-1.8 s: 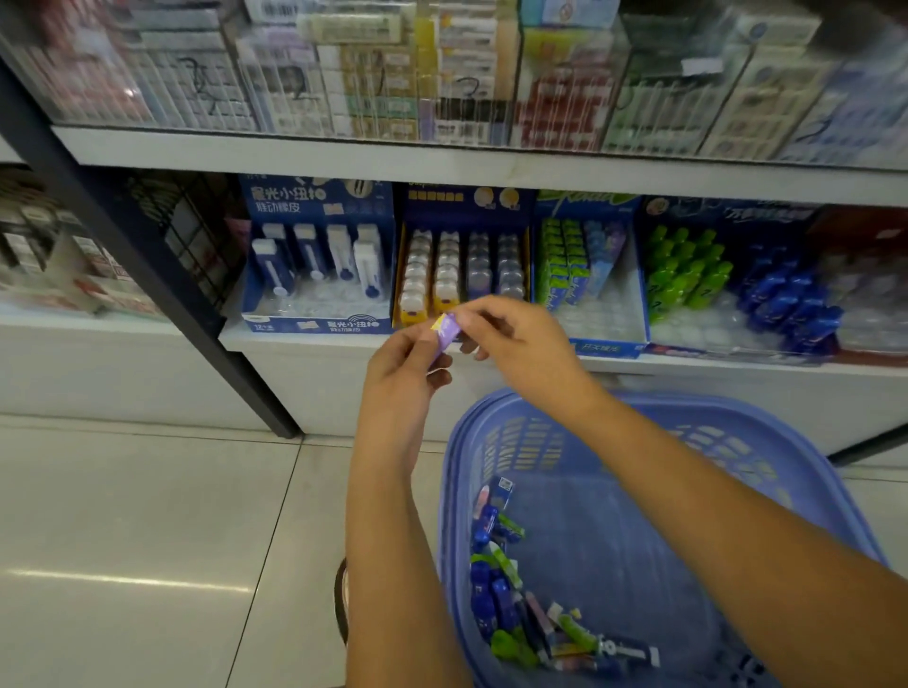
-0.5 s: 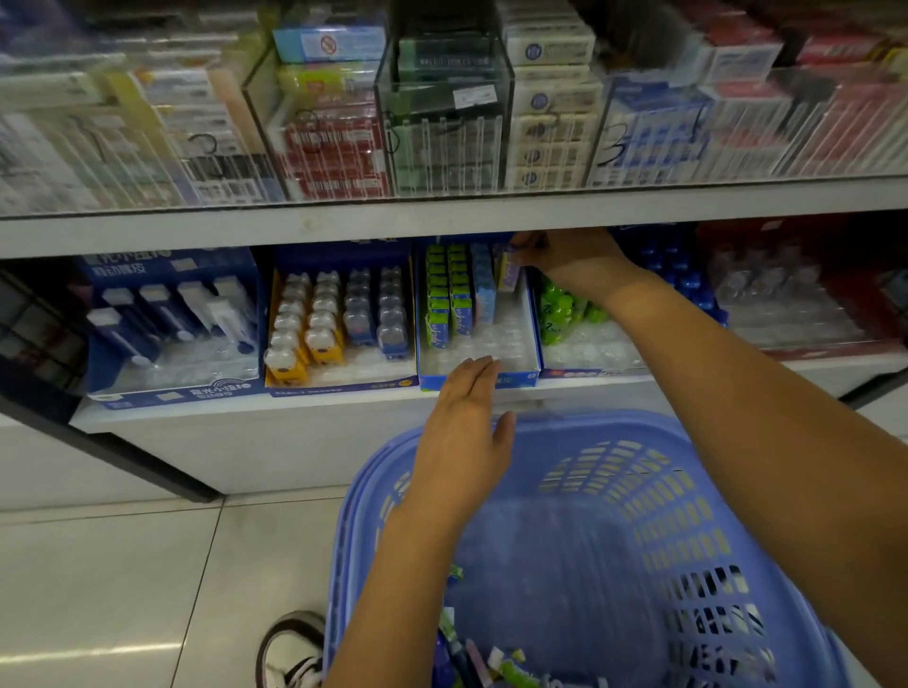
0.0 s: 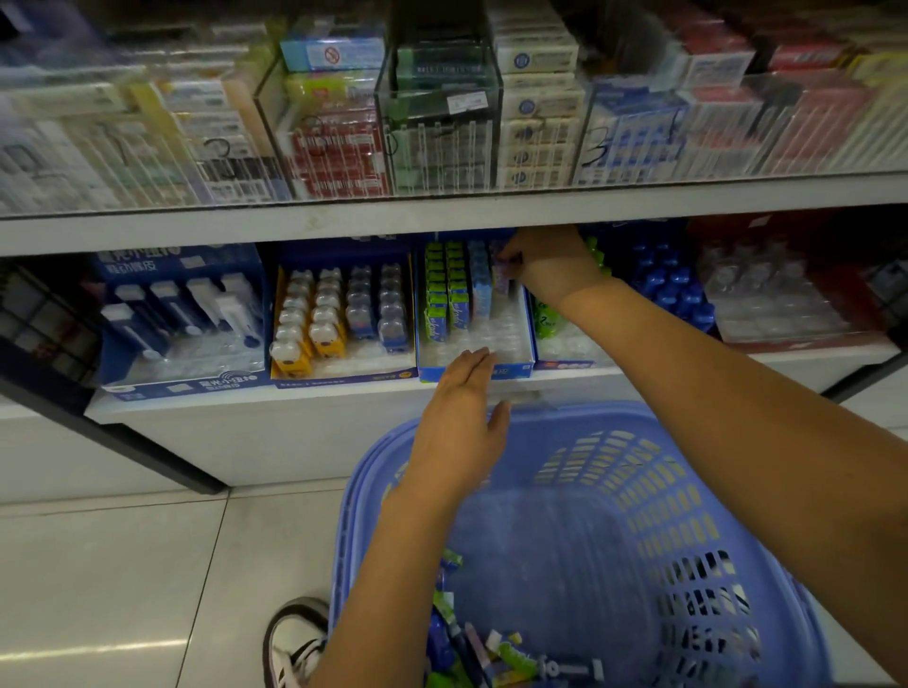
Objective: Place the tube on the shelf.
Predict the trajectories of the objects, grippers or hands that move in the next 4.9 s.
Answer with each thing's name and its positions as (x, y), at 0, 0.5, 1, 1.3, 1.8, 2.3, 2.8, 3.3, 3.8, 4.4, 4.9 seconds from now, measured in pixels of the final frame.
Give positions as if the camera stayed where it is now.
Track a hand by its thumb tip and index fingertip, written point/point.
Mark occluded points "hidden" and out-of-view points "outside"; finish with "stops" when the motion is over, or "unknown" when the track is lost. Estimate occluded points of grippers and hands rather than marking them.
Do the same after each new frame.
navy and white push eraser: (570, 668) (570, 668) (570, 668) (564, 636) (562, 532) (455, 389) (169, 302) (177, 326) (169, 326) stops
green and blue eraser: hidden hidden hidden hidden hidden (362, 420) (193, 430) (188, 424) (297, 365) (463, 309) (461, 320)
left hand: (506, 392)/(493, 344) (508, 623)/(511, 615) (480, 645)/(490, 628) (447, 579)/(449, 561) (437, 563)/(435, 558) (367, 392)/(388, 410) (175, 426)/(196, 409) (167, 426)/(189, 397) (268, 370)/(291, 376) (471, 388)/(462, 343) (477, 378)/(471, 349)
right hand: (505, 262)/(508, 259) (573, 613)/(565, 594) outside/(578, 654) (571, 650)/(581, 642) (556, 534)/(554, 545) (467, 381)/(462, 364) (167, 288)/(173, 275) (161, 309)/(171, 281) (269, 369)/(254, 347) (461, 305)/(461, 292) (461, 322)/(462, 304)

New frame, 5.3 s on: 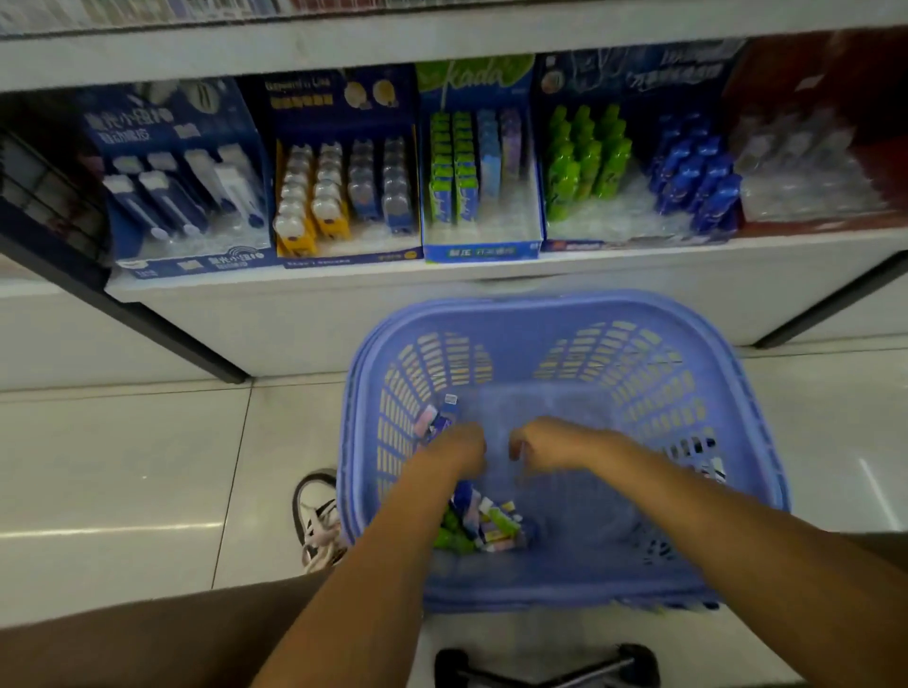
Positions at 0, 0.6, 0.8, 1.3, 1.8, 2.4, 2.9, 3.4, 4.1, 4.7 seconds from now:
blue-grey eraser with clear cap: (529, 531) (533, 519) (537, 490) (465, 332) (301, 157) (364, 215) stops
green and blue eraser: (499, 518) (499, 518) (482, 475) (420, 320) (228, 278) (278, 269) (360, 265) (443, 195) (442, 209) (441, 209)
left hand: (478, 455)/(476, 450) (491, 515)/(483, 494) (498, 512)/(485, 497) (418, 331)/(392, 336) (216, 276)/(216, 283) (272, 267)/(275, 268) (351, 252)/(355, 247) (457, 272)/(440, 230) (448, 265)/(439, 229) (476, 518)/(476, 501)
right hand: (521, 475)/(515, 457) (550, 525)/(536, 515) (547, 484)/(540, 484) (477, 332)/(455, 316) (307, 137)/(303, 125) (357, 201)/(356, 183) (370, 292)/(345, 261) (448, 192)/(450, 177) (439, 206)/(446, 194) (519, 508)/(499, 490)

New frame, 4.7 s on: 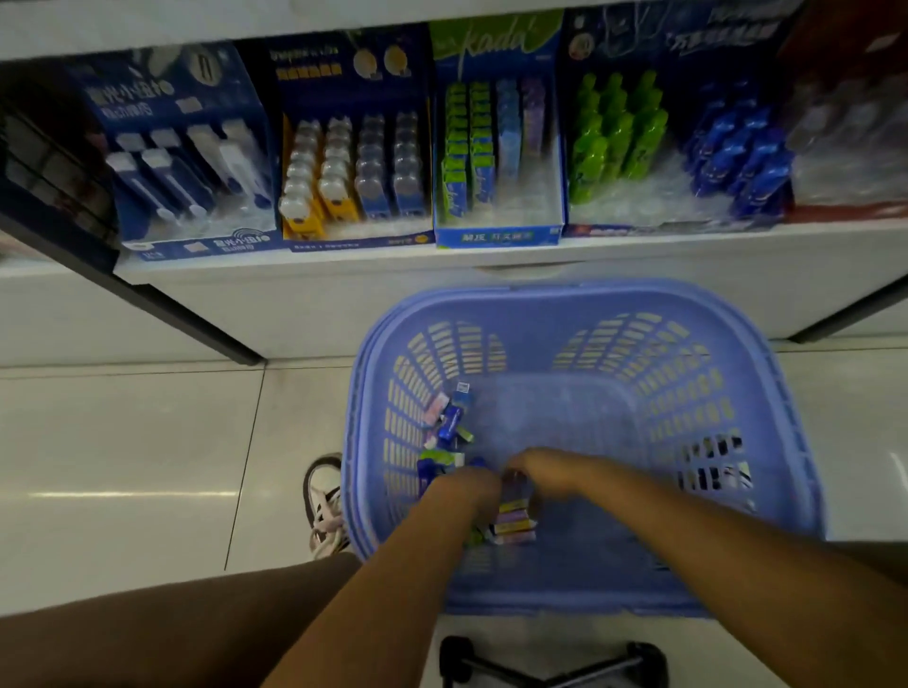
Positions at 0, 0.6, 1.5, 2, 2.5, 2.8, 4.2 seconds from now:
purple and yellow eraser: (514, 509) (514, 509) (536, 242) (544, 129) (538, 135) (535, 139) hidden
purple and yellow eraser: (515, 526) (515, 526) (446, 264) (470, 240) (487, 240) (483, 240) (538, 146)
left hand: (485, 511)/(486, 493) (482, 510)/(484, 501) (448, 254)/(458, 257) (457, 221)/(474, 226) (499, 238)/(502, 219) (493, 233)/(508, 220) (527, 261)/(511, 201)
right hand: (530, 502)/(510, 482) (532, 518)/(535, 499) (556, 229)/(545, 232) (543, 127)/(552, 108) (538, 114)/(543, 101) (532, 121)/(534, 104) (540, 121)/(548, 105)

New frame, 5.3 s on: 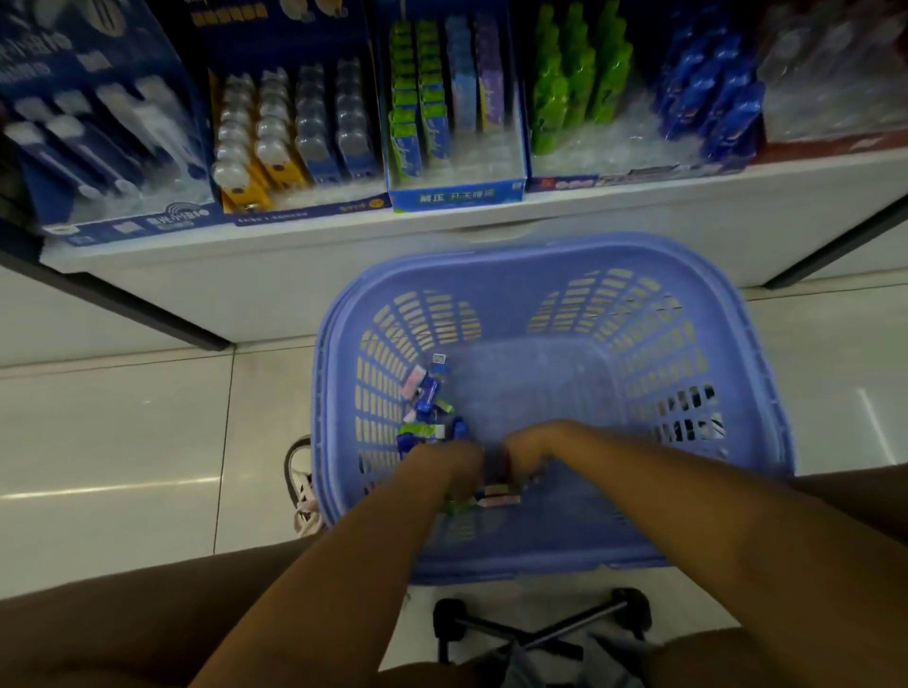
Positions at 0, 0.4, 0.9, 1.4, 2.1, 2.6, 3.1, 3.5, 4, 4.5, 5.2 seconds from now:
purple and yellow eraser: (498, 488) (505, 474) (541, 350) (537, 199) (490, 92) (492, 108) stops
pink and light blue eraser: (498, 501) (498, 501) (522, 361) (435, 228) (415, 200) (434, 186) (468, 131) (461, 99) (468, 121) stops
left hand: (457, 497)/(471, 480) (482, 490)/(481, 479) (522, 368)/(525, 353) (432, 209)/(454, 225) (415, 195)/(422, 187) (431, 185)/(441, 174) (452, 180)/(444, 146) (463, 228)/(442, 176) (462, 228)/(449, 182) (451, 395)/(450, 400) (427, 392)/(416, 381)
right hand: (519, 484)/(515, 478) (516, 488)/(534, 484) (544, 358)/(533, 359) (531, 157)/(489, 196) (499, 69)/(495, 52) (496, 90)/(501, 78) (482, 114)/(485, 85) (467, 81)/(464, 67) (463, 100)/(462, 79) (501, 407)/(499, 387) (490, 448)/(496, 457)

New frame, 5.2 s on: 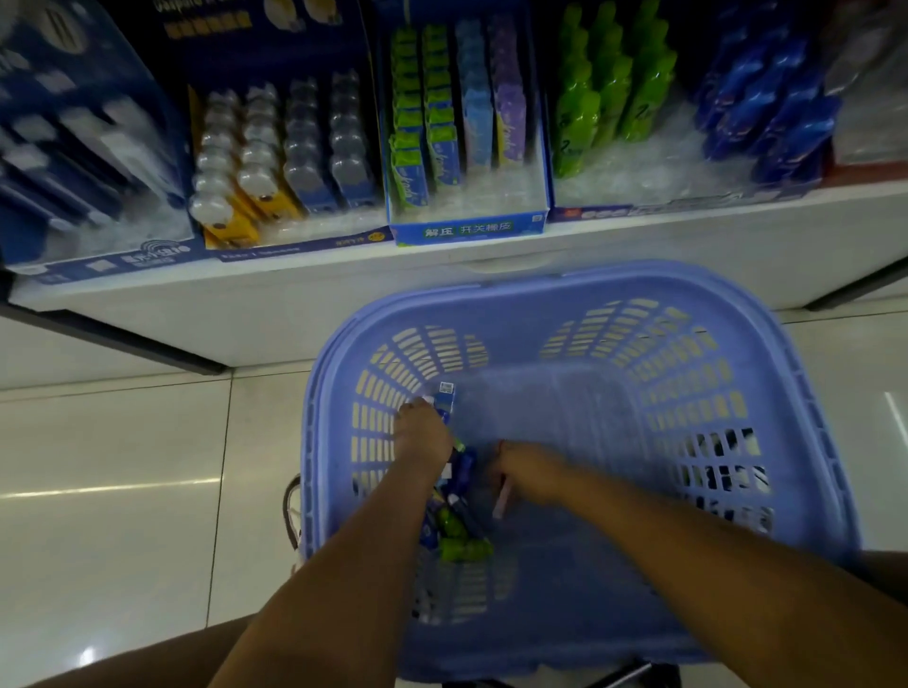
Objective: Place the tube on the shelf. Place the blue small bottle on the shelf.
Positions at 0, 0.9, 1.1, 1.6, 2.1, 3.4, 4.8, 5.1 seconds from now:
pink and light blue eraser: (502, 496) (568, 346) (570, 273) (467, 143) (462, 150) hidden hidden hidden
pink and light blue eraser: hidden (486, 389) (463, 319) (407, 273) (406, 263) (468, 169) (481, 165) (481, 165)
small blue bottle: hidden (611, 557) (611, 557) (611, 557) (611, 557) (611, 557) hidden (577, 407)
small blue bottle: hidden (530, 567) (530, 567) (530, 567) (530, 567) (530, 567) (556, 522) (533, 427)
left hand: (434, 424)/(422, 411) (495, 371)/(487, 389) (477, 291)/(481, 326) (414, 245)/(439, 269) (406, 243)/(415, 245) (476, 256)/(454, 191) (541, 529)/(533, 508) (536, 441)/(537, 450)
right hand: (502, 488)/(509, 499) (544, 331)/(536, 328) (548, 263)/(550, 246) (485, 133)/(487, 108) (480, 145)/(481, 103) (475, 162)/(474, 137) (616, 422)/(618, 405) (576, 404)/(566, 397)

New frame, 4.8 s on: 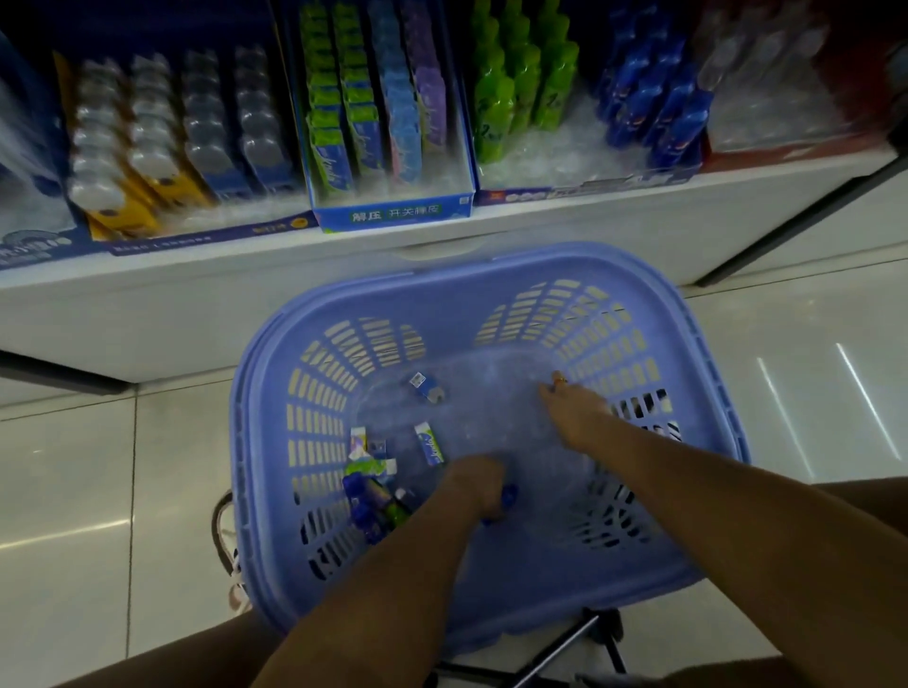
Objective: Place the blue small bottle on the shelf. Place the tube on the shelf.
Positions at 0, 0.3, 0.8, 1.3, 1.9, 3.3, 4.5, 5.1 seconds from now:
small blue bottle: hidden (514, 387) (562, 315) (705, 112) (668, 129) (647, 143) stops
small blue bottle: (504, 499) (476, 408) (501, 322) (675, 223) (678, 194) outside hidden hidden
left hand: (489, 510)/(480, 491) (478, 425)/(480, 434) (518, 299)/(504, 324) (564, 175)/(571, 221) (544, 207)/(594, 220) (605, 175)/(582, 125) (547, 207)/(545, 211) (375, 480)/(370, 465)
right hand: (549, 399)/(550, 384) (513, 385)/(503, 379) (574, 292)/(534, 286) (673, 111)/(689, 69) (648, 144)/(643, 109) (664, 24)/outside (594, 34)/(593, 19) (455, 452)/(436, 407)

